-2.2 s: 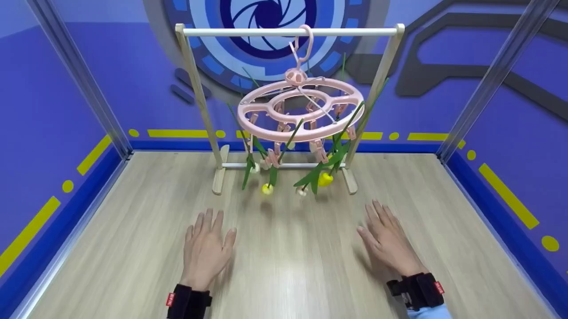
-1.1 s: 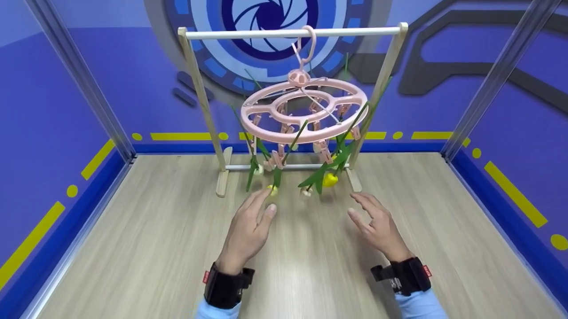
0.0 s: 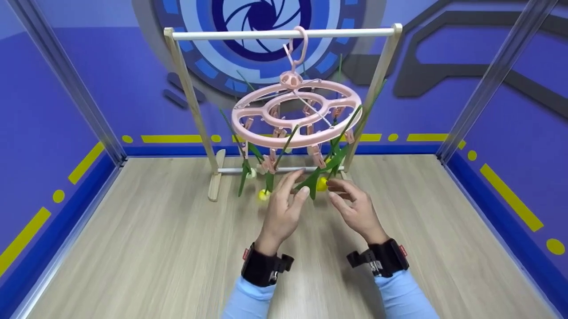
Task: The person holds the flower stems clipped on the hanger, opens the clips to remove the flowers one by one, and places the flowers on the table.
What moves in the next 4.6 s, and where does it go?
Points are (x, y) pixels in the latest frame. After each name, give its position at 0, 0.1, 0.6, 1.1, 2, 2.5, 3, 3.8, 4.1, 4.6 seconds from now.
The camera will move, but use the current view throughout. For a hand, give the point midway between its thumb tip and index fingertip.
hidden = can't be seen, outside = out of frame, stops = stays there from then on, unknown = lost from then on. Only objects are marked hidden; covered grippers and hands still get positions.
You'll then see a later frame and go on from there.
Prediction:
white tulip: (313, 178) (313, 178) (316, 174) (316, 179) (301, 186) (300, 189) stops
left hand: (309, 182) (311, 181) (317, 174) (309, 170) (293, 170) (283, 165) (285, 164) (288, 167) stops
right hand: (331, 190) (330, 186) (324, 168) (321, 170) (303, 176) (301, 187) (302, 191) stops

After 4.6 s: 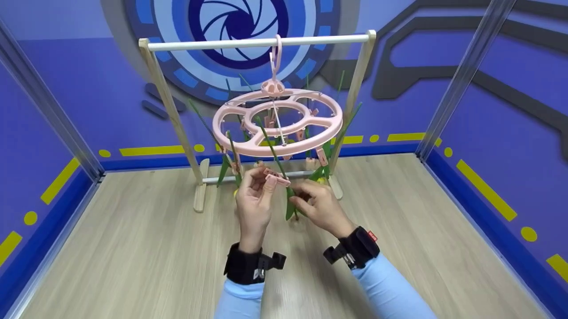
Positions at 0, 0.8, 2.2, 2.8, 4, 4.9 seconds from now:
white tulip: (290, 198) (294, 200) (305, 207) (328, 210) (384, 210) (392, 223)
left hand: (275, 176) (278, 178) (270, 173) (277, 177) (289, 212) (301, 221)
right hand: (293, 198) (295, 201) (307, 209) (327, 210) (381, 208) (390, 216)

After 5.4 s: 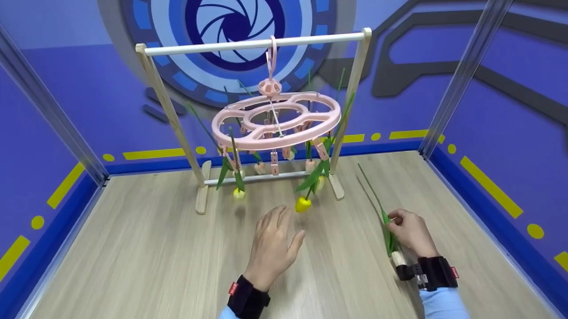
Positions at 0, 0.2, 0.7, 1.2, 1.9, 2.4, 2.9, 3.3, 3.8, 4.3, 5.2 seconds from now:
white tulip: (387, 226) (387, 227) (387, 231) (389, 233) (392, 239) stops
yellow tulip: (314, 177) (314, 177) (314, 177) (314, 177) (314, 177) (314, 177) (314, 177) (314, 177) (311, 179) (307, 186) (312, 185)
left hand: (301, 223) (301, 222) (300, 222) (299, 221) (297, 217) (302, 206) (312, 176) (313, 161) (318, 147) (321, 152) (317, 159)
right hand: (390, 224) (390, 226) (390, 228) (391, 230) (379, 223) (365, 213) (340, 187) (327, 171) (317, 172) (314, 177) (314, 185)

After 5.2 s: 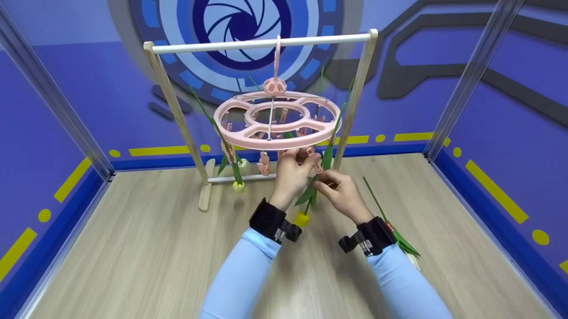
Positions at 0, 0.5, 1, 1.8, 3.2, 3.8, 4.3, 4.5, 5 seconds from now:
yellow tulip: (315, 185) (316, 186) (316, 188) (325, 196) (362, 209) (371, 215) (380, 219) (381, 222) (383, 228)
left hand: (320, 159) (318, 160) (317, 162) (309, 156) (299, 182) (292, 199) (294, 206) stops
right hand: (317, 185) (318, 187) (319, 188) (326, 197) (363, 207) (373, 211) (381, 211) stops

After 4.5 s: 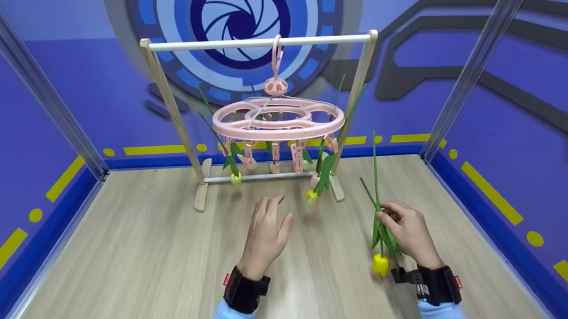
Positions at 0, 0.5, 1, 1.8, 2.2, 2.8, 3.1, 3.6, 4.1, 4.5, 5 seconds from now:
yellow tulip: (379, 223) (382, 227) (379, 231) (370, 234) (368, 237) (365, 239) (361, 238) (371, 259) stops
left hand: (291, 209) (292, 210) (292, 210) (290, 210) (288, 209) (288, 209) (287, 209) (287, 209) (286, 207) (295, 193) (319, 177)
right hand: (380, 212) (381, 216) (378, 223) (374, 234) (371, 240) (366, 239) (366, 237) (367, 234) (360, 225) (349, 203) (341, 178)

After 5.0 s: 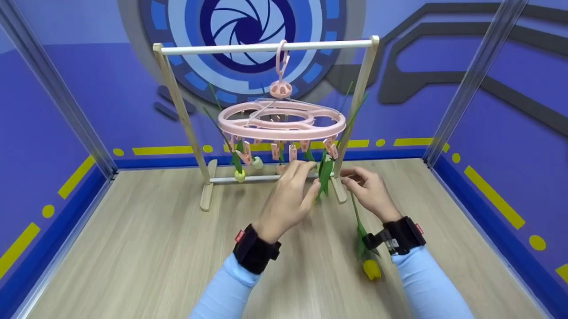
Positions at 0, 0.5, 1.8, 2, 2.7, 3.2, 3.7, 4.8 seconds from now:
small yellow tulip: (324, 175) (324, 175) (311, 190) (312, 190) (315, 192) (316, 197) stops
left hand: (322, 177) (325, 164) (323, 157) (323, 158) (316, 160) (313, 164) (310, 166) (308, 168)
right hand: (344, 179) (337, 167) (318, 180) (317, 182) (320, 188) (319, 190) (318, 191) (318, 195)

